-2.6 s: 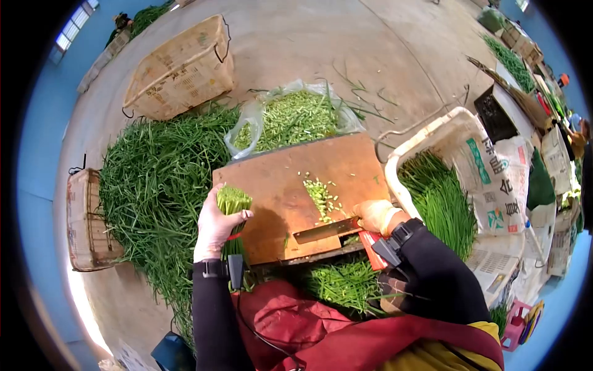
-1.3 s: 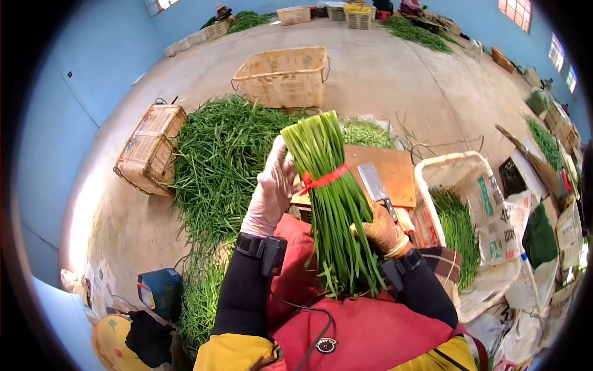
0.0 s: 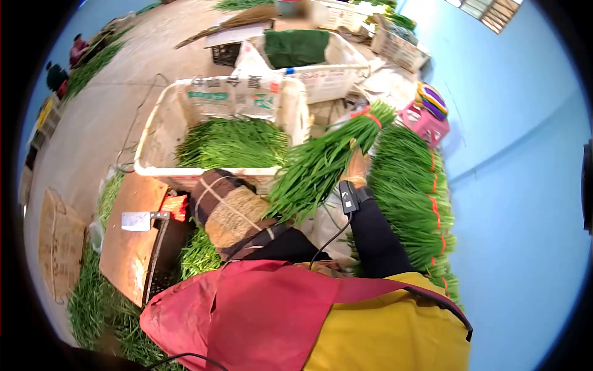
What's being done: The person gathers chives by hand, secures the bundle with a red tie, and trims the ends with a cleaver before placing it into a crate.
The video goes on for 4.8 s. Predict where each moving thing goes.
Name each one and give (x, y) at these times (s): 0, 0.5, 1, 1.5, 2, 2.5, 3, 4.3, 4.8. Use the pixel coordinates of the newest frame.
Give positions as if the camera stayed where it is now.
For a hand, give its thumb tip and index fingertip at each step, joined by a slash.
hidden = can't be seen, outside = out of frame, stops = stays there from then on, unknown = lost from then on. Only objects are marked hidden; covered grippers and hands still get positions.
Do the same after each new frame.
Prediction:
chive bundle tied with a red band: (329, 160) (414, 202) (408, 228) hidden hidden hidden hidden hidden hidden
red tie strip: hidden hidden hidden hidden hidden hidden (171, 210) (118, 228) (135, 249)
right hand: (355, 137)/(354, 135) (423, 204)/(434, 218) (417, 235)/(424, 232) (351, 154)/(348, 150) (187, 166)/(180, 163) (166, 179)/(159, 176) (166, 192)/(157, 189) (135, 233)/(131, 231) (139, 243)/(135, 245)

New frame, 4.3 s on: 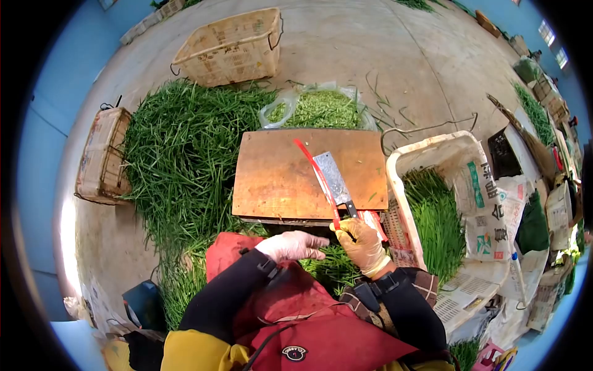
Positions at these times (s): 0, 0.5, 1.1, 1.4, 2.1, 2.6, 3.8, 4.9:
red tie strip: (322, 179) (305, 206) (305, 179) (315, 168) (317, 181) stops
left hand: (320, 247)/(322, 231) (288, 149)/(292, 144) (273, 164)/(261, 143) (281, 180)/(271, 161) (278, 195)/(272, 178) (270, 210)/(266, 192) (274, 215)/(268, 205) (277, 216)/(272, 207)
right hand: (340, 233)/(338, 226) (331, 247)/(325, 241) (342, 218)/(340, 212) (328, 214)/(324, 205) (454, 270)/(463, 261) (427, 284)/(444, 277) (431, 274)/(436, 267) (414, 282)/(423, 279)

